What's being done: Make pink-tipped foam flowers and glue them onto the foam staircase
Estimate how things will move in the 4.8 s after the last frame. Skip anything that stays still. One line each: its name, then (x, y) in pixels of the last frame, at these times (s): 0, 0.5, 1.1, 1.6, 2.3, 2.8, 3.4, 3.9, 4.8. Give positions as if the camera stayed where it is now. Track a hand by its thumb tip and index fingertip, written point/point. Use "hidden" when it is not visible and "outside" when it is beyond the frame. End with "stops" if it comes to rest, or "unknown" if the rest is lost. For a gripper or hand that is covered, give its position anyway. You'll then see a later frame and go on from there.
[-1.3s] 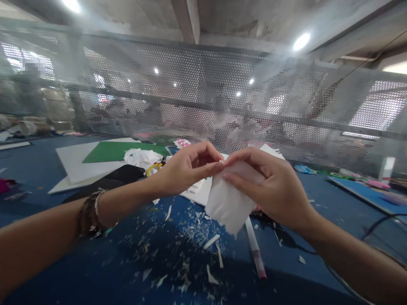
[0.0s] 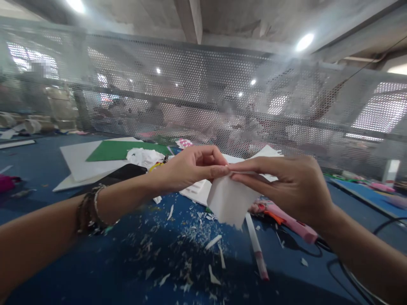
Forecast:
white tissue paper piece: (233, 198) (231, 191) (230, 187) (236, 194) (223, 184) (221, 185) (225, 194) (230, 201) (212, 214)
left hand: (231, 170)/(225, 172) (233, 169)/(229, 168) (233, 171)/(234, 170) (234, 173)/(234, 168) (232, 172)/(235, 170) (238, 173)/(230, 171) (245, 169)/(237, 163) (239, 175)/(241, 173) (215, 205)/(208, 197)
right hand: (236, 177)/(229, 174) (237, 170)/(235, 174) (237, 167)/(242, 173) (244, 169)/(242, 174) (243, 171)/(244, 175) (243, 178)/(244, 183) (247, 179)/(252, 180) (248, 180)/(257, 183) (224, 194)/(220, 202)

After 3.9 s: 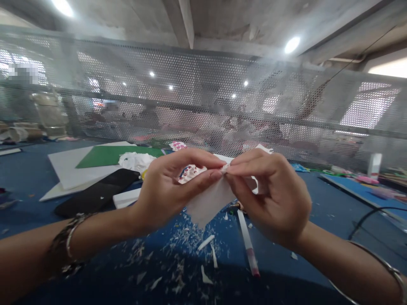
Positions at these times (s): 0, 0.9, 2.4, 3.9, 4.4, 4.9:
white tissue paper piece: (211, 200) (196, 214) (191, 277) (197, 271) (206, 232) (205, 232)
left hand: (221, 175)/(222, 173) (200, 205)/(192, 198) (197, 257)/(201, 255) (197, 252)/(194, 249) (191, 220)/(185, 218) (190, 217)/(183, 219)
right hand: (229, 179)/(233, 182) (207, 194)/(204, 201) (205, 253)/(198, 246) (204, 245)/(205, 241) (196, 248)/(198, 264) (204, 243)/(217, 283)

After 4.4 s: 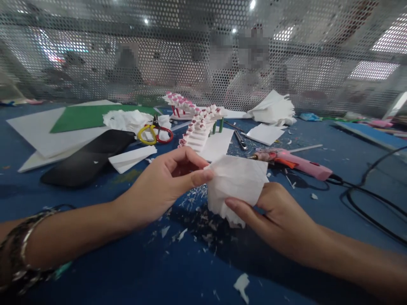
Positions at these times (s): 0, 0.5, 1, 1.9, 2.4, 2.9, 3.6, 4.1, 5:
white tissue paper piece: (235, 186) (234, 187) (223, 223) (225, 222) (227, 221) (230, 222) (230, 222) (228, 221) (230, 224)
left hand: (216, 175)/(207, 174) (212, 173)/(204, 176) (228, 206)/(218, 208) (225, 205)/(218, 203) (226, 202)/(219, 202) (227, 204)/(223, 203) (226, 203)/(220, 205) (226, 205)/(220, 206) (218, 200)/(225, 202)
right hand: (225, 203)/(227, 217) (234, 198)/(253, 232) (233, 221)/(230, 220) (235, 212)/(221, 210) (247, 216)/(228, 210) (240, 208)/(232, 212) (238, 204)/(226, 202) (233, 203)/(231, 209) (230, 197)/(238, 204)

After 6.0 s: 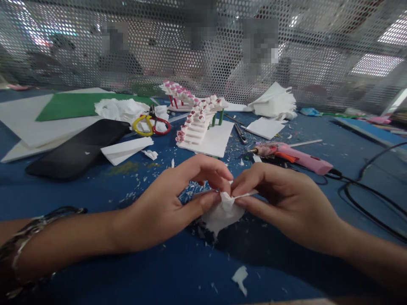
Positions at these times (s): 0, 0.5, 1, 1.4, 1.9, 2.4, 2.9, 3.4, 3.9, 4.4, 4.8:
white tissue paper piece: (224, 213) (226, 219) (229, 216) (229, 205) (228, 200) (230, 203) (230, 203) (228, 200) (229, 197) (229, 199) (226, 204)
left hand: (213, 196)/(231, 184) (222, 202)/(232, 208) (222, 202)/(229, 217) (223, 192)/(230, 202) (224, 207)/(234, 200) (222, 199)/(229, 198) (225, 194)/(230, 197) (222, 188)/(231, 172) (218, 190)/(235, 188) (226, 190)/(230, 187) (231, 190)/(222, 187)
right hand: (234, 199)/(238, 203) (235, 214)/(244, 217) (243, 223)/(245, 231) (240, 214)/(241, 226) (240, 205)/(240, 215) (239, 201)/(236, 206) (236, 191)/(239, 197) (234, 190)/(241, 199) (238, 195)/(244, 209) (237, 188)/(238, 195) (232, 201)/(231, 192)

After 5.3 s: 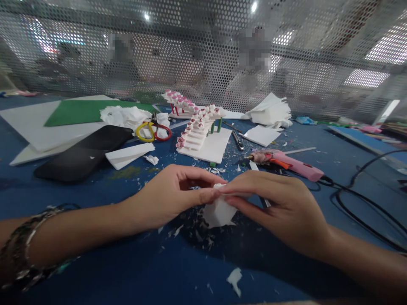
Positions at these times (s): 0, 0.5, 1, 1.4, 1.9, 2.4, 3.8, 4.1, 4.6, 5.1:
white tissue paper piece: (219, 209) (220, 208) (226, 208) (221, 211) (225, 214) (226, 213) (233, 225) (235, 222) (240, 212) (238, 213)
left hand: (222, 194)/(227, 191) (222, 190)/(223, 190) (223, 189)/(220, 190) (224, 192)/(218, 193) (224, 196)/(220, 196) (225, 195)/(220, 196) (229, 200)/(229, 205) (232, 195)/(229, 200) (236, 192)/(238, 192) (238, 195)/(236, 190)
right hand: (229, 198)/(218, 194) (250, 209)/(225, 201) (236, 189)/(228, 196) (230, 202)/(219, 200) (253, 211)/(227, 204) (259, 206)/(236, 210) (241, 203)/(233, 210) (237, 205)/(234, 204) (250, 202)/(236, 194) (240, 192)/(243, 196)

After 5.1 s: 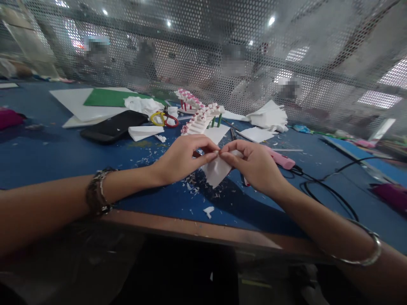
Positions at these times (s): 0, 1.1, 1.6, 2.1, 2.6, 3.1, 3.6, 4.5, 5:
left hand: (218, 155)/(218, 156) (220, 159)/(225, 135) (220, 159)/(218, 155) (218, 160)/(225, 161) (222, 152)/(223, 130) (224, 161)/(225, 149) (220, 160)/(218, 156) (220, 157)/(231, 148) (219, 152)/(226, 149)
right hand: (220, 154)/(223, 158) (226, 157)/(228, 158) (225, 161)/(232, 162) (221, 159)/(227, 159) (221, 155)/(216, 147) (223, 153)/(220, 152) (224, 158)/(224, 156) (226, 153)/(237, 154) (227, 152)/(233, 154)

